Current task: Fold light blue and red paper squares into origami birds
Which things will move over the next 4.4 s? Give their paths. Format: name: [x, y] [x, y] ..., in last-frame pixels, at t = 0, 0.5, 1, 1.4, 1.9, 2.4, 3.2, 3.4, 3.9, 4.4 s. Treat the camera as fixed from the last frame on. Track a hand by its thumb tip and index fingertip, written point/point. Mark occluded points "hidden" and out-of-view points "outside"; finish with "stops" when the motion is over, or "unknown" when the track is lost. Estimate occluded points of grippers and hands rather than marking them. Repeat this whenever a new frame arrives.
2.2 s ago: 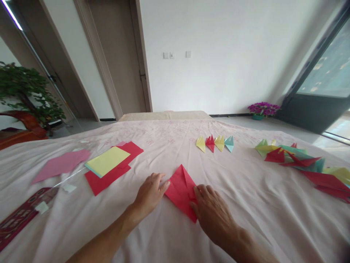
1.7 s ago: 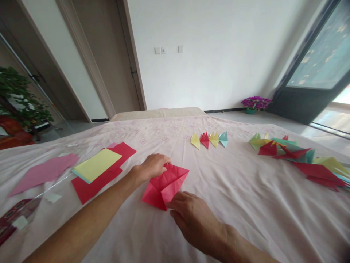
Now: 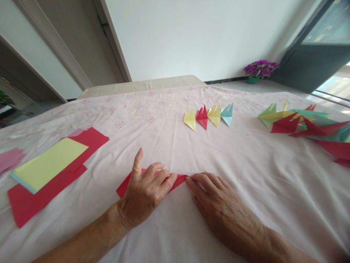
left hand: [171, 179]/[177, 177] [171, 181]/[178, 178] [171, 180]/[176, 179] [168, 179]/[174, 177] [153, 176]/[162, 170] [149, 171]/[159, 165] [147, 178]/[156, 177] [145, 181]/[156, 178] [164, 180]/[159, 179] [164, 189]/[171, 169]
right hand: [196, 195]/[187, 189] [198, 196]/[187, 187] [197, 194]/[186, 186] [198, 194]/[187, 186] [200, 194]/[188, 185] [202, 194]/[188, 184] [207, 194]/[189, 184] [207, 195]/[189, 185] [203, 192]/[189, 186] [203, 194]/[189, 186]

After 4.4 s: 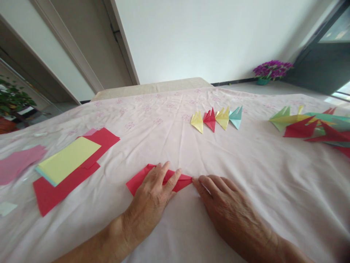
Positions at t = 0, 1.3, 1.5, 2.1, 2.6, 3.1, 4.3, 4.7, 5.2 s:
creased red origami paper: [160, 180] [157, 184] [162, 185] [158, 185] [156, 185] [156, 189] [153, 196] [156, 195] [161, 209]
left hand: [172, 189]/[179, 170] [165, 194]/[168, 173] [161, 195]/[164, 173] [123, 188]/[127, 173] [123, 193]/[122, 181] unknown
right hand: [211, 197]/[197, 188] [168, 207]/[169, 176] [174, 205]/[176, 175] [192, 197]/[193, 170] [194, 202]/[189, 187] [194, 207]/[187, 195] [189, 215]/[188, 210] [192, 205]/[189, 205] [196, 198]/[193, 200]

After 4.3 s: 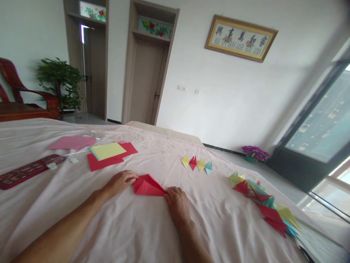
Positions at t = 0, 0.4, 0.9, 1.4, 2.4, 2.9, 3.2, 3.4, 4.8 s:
creased red origami paper: [148, 186] [150, 186] [153, 189] [151, 193] [154, 186] [153, 188] [155, 186] [156, 183] [156, 183]
left hand: [135, 179]/[139, 179] [139, 183]/[143, 182] [144, 207]/[152, 203] [135, 215]/[144, 218] [133, 187]/[142, 181] [139, 178]/[139, 167] [142, 177]/[144, 170] [144, 170]/[145, 165] [148, 169]/[151, 164]
right hand: [166, 193]/[165, 195] [169, 191]/[166, 195] [172, 190]/[169, 193] [171, 189]/[171, 194] [171, 186]/[170, 192] [171, 184]/[171, 193] [172, 184]/[173, 195] stops

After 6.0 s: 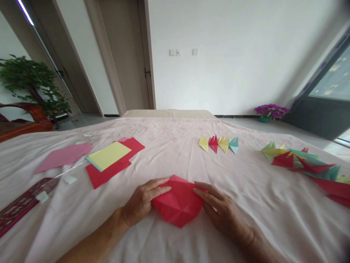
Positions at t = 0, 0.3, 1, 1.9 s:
creased red origami paper: [178, 201] [179, 197] [182, 197] [181, 184]
left hand: [161, 194]/[173, 188] [158, 190]/[174, 187] [168, 203]/[174, 197] [164, 185]/[159, 191]
right hand: [204, 199]/[192, 190] [201, 196]/[189, 187] [199, 202]/[192, 198] [197, 185]/[193, 178]

